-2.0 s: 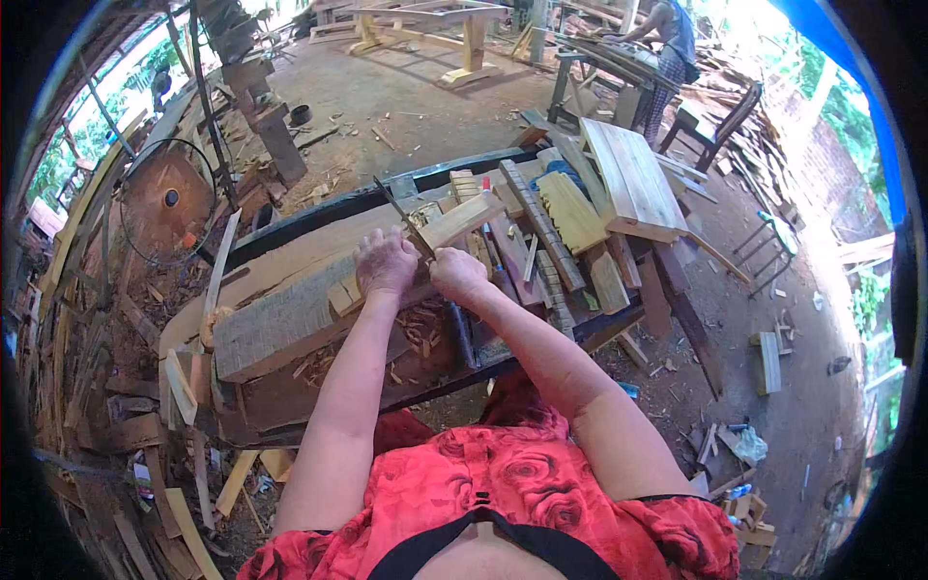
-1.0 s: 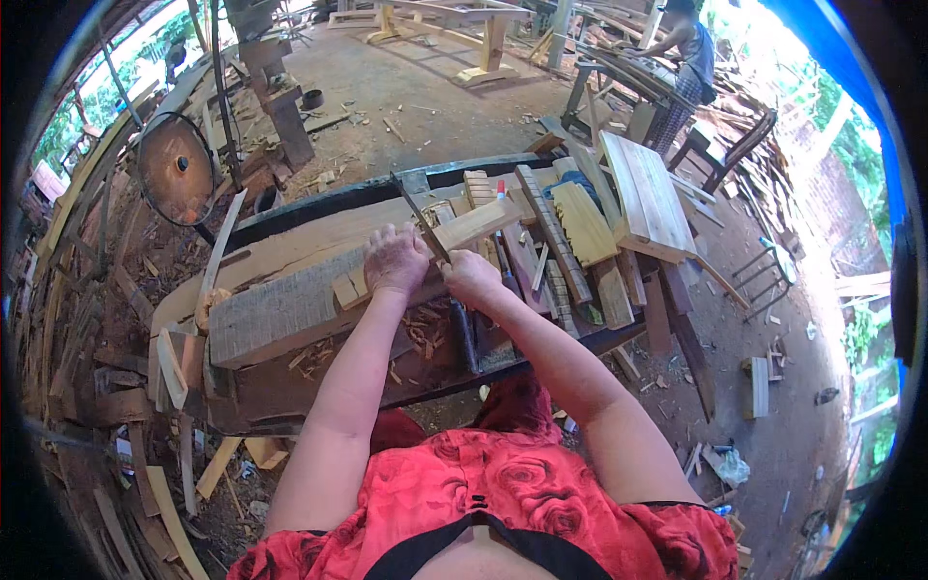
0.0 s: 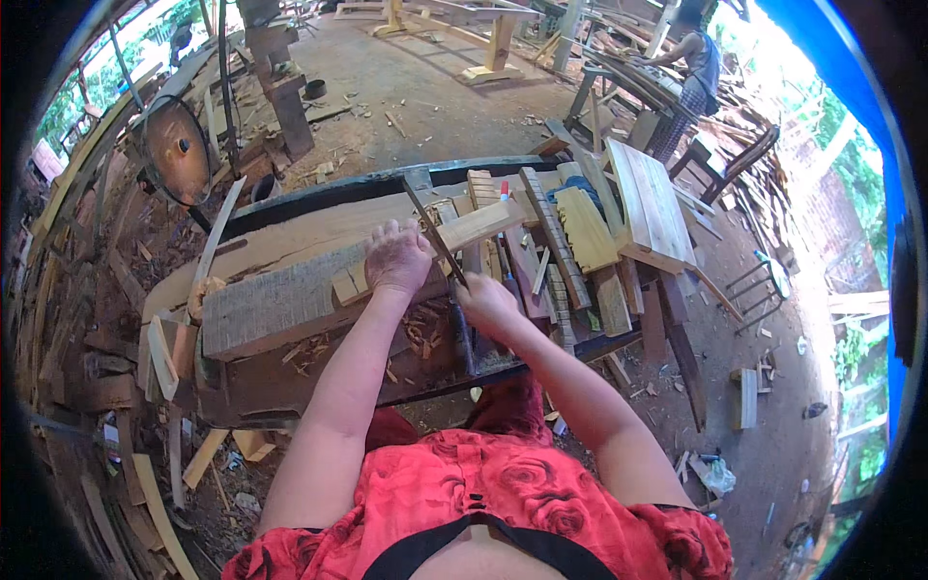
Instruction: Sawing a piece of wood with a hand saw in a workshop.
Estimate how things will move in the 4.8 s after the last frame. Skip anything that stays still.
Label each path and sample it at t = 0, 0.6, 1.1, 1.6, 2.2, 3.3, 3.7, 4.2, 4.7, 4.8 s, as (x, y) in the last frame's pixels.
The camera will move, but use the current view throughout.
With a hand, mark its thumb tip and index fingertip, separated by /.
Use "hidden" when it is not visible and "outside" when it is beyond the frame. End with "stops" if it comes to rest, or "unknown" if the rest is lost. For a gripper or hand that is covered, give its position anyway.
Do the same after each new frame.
hand saw with narrow dark blade: (438, 242) (447, 255) (440, 246) (435, 221) (438, 227) (455, 256) (452, 257) (453, 257) (451, 247) (432, 226)
right hand: (461, 287)/(468, 290) (466, 298)/(473, 302) (464, 291)/(469, 294) (460, 276)/(465, 279) (462, 279)/(469, 282) (481, 310)/(494, 309) (491, 320)/(499, 320) (483, 311)/(489, 312) (478, 296)/(482, 296) (464, 280)/(468, 279)

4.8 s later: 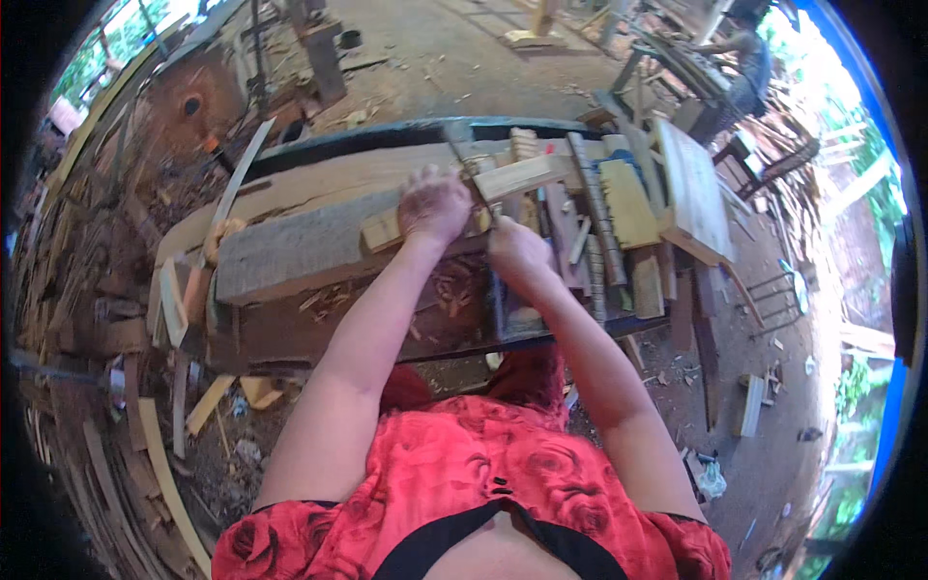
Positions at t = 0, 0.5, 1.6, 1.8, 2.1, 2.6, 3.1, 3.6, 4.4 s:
hand saw with narrow dark blade: (473, 180) (472, 182) (470, 185) (476, 188) (476, 175) (487, 177) (479, 185) (488, 211) (480, 182)
left hand: (461, 186)/(453, 177) (431, 409)/(438, 388) (442, 178)/(433, 171) (444, 179)/(434, 175) (456, 183)/(443, 180) (457, 185)/(446, 181) (455, 183)/(446, 181) (457, 184)/(449, 180) (466, 188)/(460, 181)
right hand: (501, 240)/(504, 239) (495, 235)/(500, 238) (491, 235)/(493, 239) (491, 234)/(497, 238) (496, 226)/(500, 230) (502, 233)/(511, 242) (496, 241)/(504, 247) (510, 272)/(518, 276) (503, 239)/(512, 243)

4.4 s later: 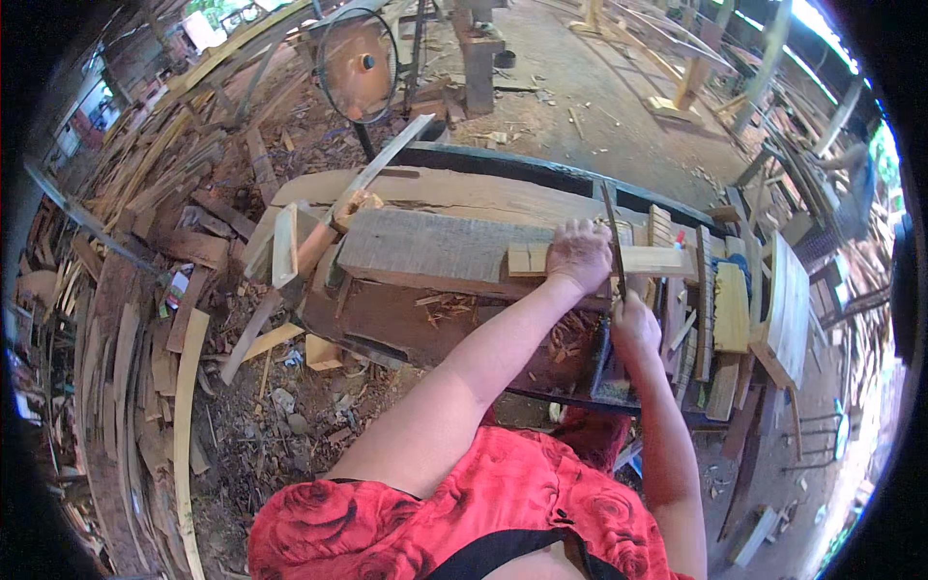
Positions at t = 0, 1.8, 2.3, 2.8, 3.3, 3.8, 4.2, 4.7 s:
hand saw with narrow dark blade: (616, 246) (618, 231) (613, 226) (615, 229) (612, 238) (616, 256) (623, 258) (612, 226)
right hand: (620, 305)/(625, 311) (623, 286)/(628, 292) (621, 282)/(625, 290) (622, 284)/(625, 290) (621, 292)/(625, 300) (620, 309)/(626, 312) (628, 313)/(631, 319) (619, 289)/(621, 296)

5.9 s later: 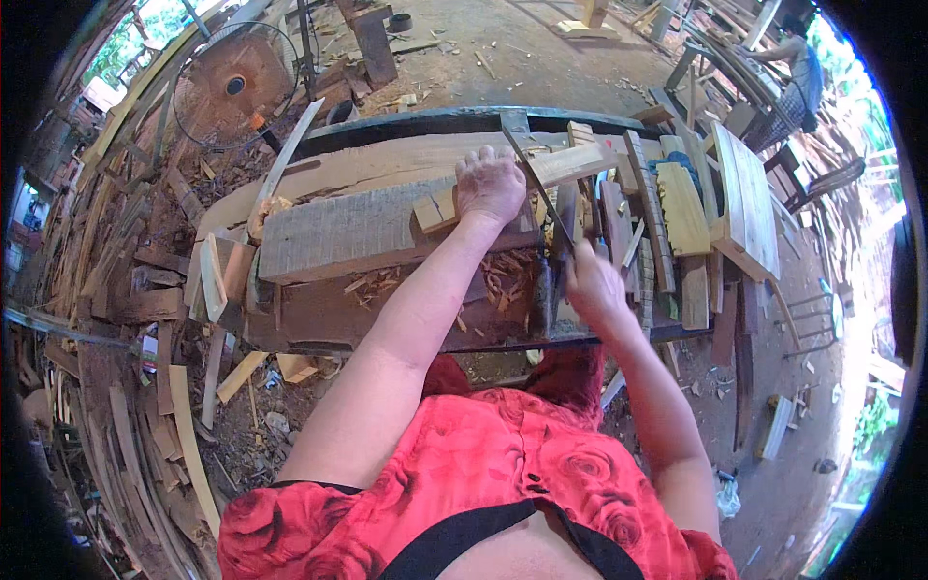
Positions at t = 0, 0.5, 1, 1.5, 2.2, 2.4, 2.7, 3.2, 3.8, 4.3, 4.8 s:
hand saw with narrow dark blade: (542, 193) (547, 191) (536, 177) (543, 189) (536, 191) (538, 185) (543, 197) (540, 185) (536, 183) (522, 154) (520, 153)
right hand: (571, 254)/(576, 254) (568, 268)/(574, 266) (560, 237)/(568, 240) (563, 264)/(568, 264) (566, 259)/(569, 257) (564, 252)/(568, 254) (567, 266)/(570, 263) (565, 255)/(567, 254) (562, 256)/(564, 257) (546, 214)/(550, 216) (546, 214)/(547, 214)

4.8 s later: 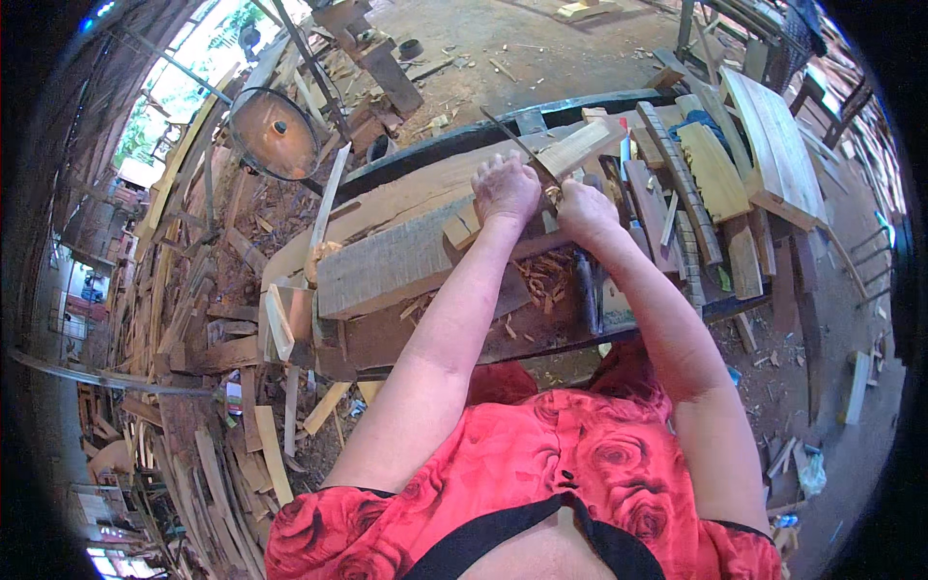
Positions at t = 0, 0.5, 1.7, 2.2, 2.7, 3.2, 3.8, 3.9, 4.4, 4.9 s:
hand saw with narrow dark blade: (529, 154) (527, 154) (564, 197) (550, 180) (562, 215) stops
right hand: (570, 208)/(572, 207) (574, 212)/(577, 211) (607, 262)/(611, 261) (593, 241)/(594, 241) (600, 267)/(610, 257) (597, 273)/(609, 265) (595, 271)/(610, 270) (595, 272)/(610, 270) (595, 277)/(609, 270) (594, 278)/(606, 259)

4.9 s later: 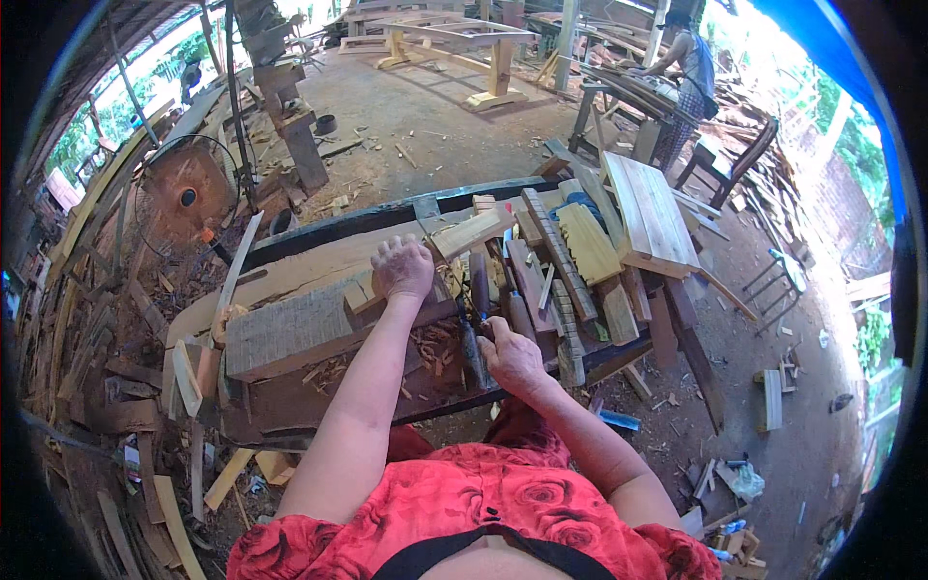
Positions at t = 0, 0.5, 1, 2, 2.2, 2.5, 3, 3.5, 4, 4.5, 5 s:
hand saw with narrow dark blade: (455, 284) (452, 278) (450, 266) (498, 223) (496, 256) (477, 267) (448, 254) stops
right hand: (481, 340)/(492, 324) (483, 335)/(494, 327) (467, 326)/(475, 318) (522, 322)/(524, 321) (513, 338)/(518, 343) (502, 336)/(513, 339) (472, 305)/(485, 307) (470, 307)/(484, 308) (472, 310)/(486, 310) stops

